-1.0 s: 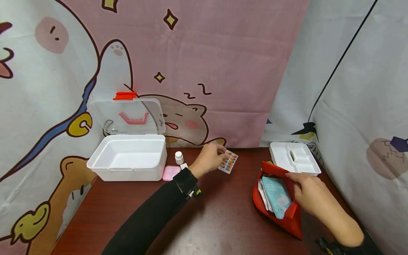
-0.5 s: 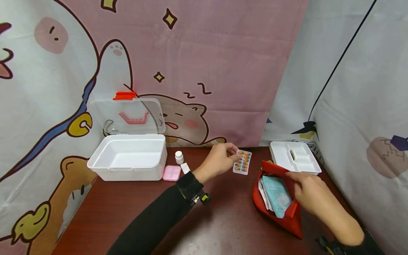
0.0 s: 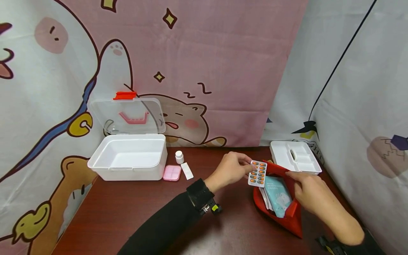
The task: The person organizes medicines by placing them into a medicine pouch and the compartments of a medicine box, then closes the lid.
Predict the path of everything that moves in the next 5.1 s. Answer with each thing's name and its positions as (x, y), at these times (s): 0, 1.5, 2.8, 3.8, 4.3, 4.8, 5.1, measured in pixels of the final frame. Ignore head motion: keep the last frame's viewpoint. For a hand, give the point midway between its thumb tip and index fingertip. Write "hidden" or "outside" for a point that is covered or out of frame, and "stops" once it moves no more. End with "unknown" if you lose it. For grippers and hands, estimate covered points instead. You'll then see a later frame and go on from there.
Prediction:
capsule blister pack: (258, 174) (279, 192) (283, 194) stops
small white wrapped bandage: (187, 171) (187, 171) (187, 171) (197, 167) (200, 166) (203, 166) (210, 160)
left hand: (257, 167) (280, 184) (216, 166) (197, 173) (198, 170) (201, 169) (209, 161)

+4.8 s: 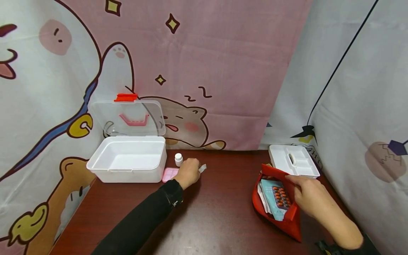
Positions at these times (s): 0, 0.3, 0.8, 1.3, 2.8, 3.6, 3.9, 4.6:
small white wrapped bandage: (202, 169) (210, 162) (246, 170) (276, 188) (278, 194) stops
left hand: (200, 172) (209, 164) (244, 170) (272, 190) (260, 169) (264, 175) (262, 172) (263, 171)
right hand: (294, 182) (294, 182) (293, 181) (294, 182) (296, 182) (293, 181) (286, 171) (268, 165)

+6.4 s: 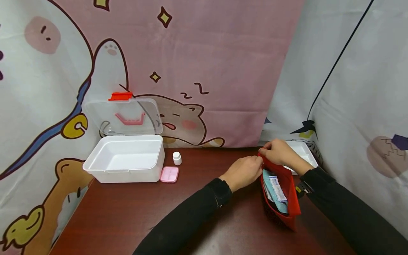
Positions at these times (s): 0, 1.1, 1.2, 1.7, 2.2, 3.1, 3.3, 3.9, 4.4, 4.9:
red zippered pouch: (280, 191) (283, 189) (283, 189) (279, 186) (281, 186) (276, 190) (276, 191) (266, 169) (251, 154) (238, 161)
left hand: (262, 168) (278, 195) (279, 198) (293, 221) (280, 197) (259, 163) (257, 167) (241, 146) (225, 147) (212, 158)
right hand: (264, 155) (269, 150) (269, 150) (271, 147) (271, 152) (271, 158) (268, 161) (289, 155) (275, 156) (262, 158)

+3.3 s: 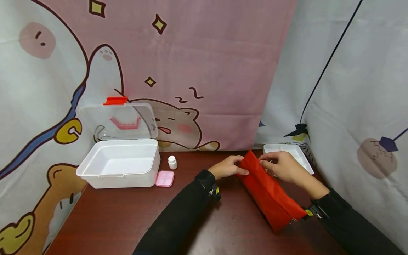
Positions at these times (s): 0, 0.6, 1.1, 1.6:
red zippered pouch: (270, 193) (259, 171) (245, 157) (232, 164)
left hand: (252, 169) (235, 149) (220, 150) (207, 161)
right hand: (262, 163) (282, 157) (268, 158) (256, 160)

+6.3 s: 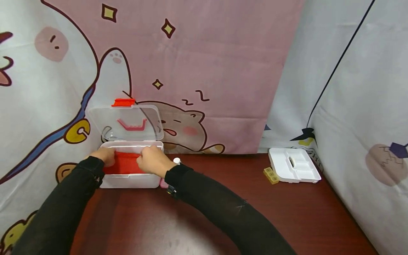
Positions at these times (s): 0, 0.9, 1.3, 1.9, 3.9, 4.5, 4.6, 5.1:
white compartment tray: (294, 165) (294, 165) (294, 165) (294, 165) (294, 161) (287, 159) (282, 159) (243, 164)
right hand: (143, 163) (175, 154) (219, 173) (280, 179) (320, 172) (317, 168) (312, 168) (269, 176)

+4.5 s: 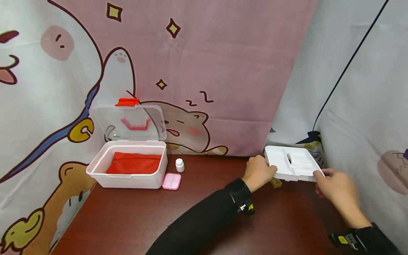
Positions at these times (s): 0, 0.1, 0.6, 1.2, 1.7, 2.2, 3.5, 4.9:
white compartment tray: (293, 163) (287, 163) (246, 167) (218, 184) (220, 189) stops
small yellow pill case: (276, 183) (276, 183) (276, 183) (276, 183) (276, 183) (276, 183) (273, 177) (236, 196)
left hand: (274, 173) (267, 174) (228, 175) (199, 195) (200, 203) (199, 192) stops
right hand: (323, 173) (318, 173) (274, 180) (242, 198) (244, 203) (245, 201) (278, 178) (238, 197)

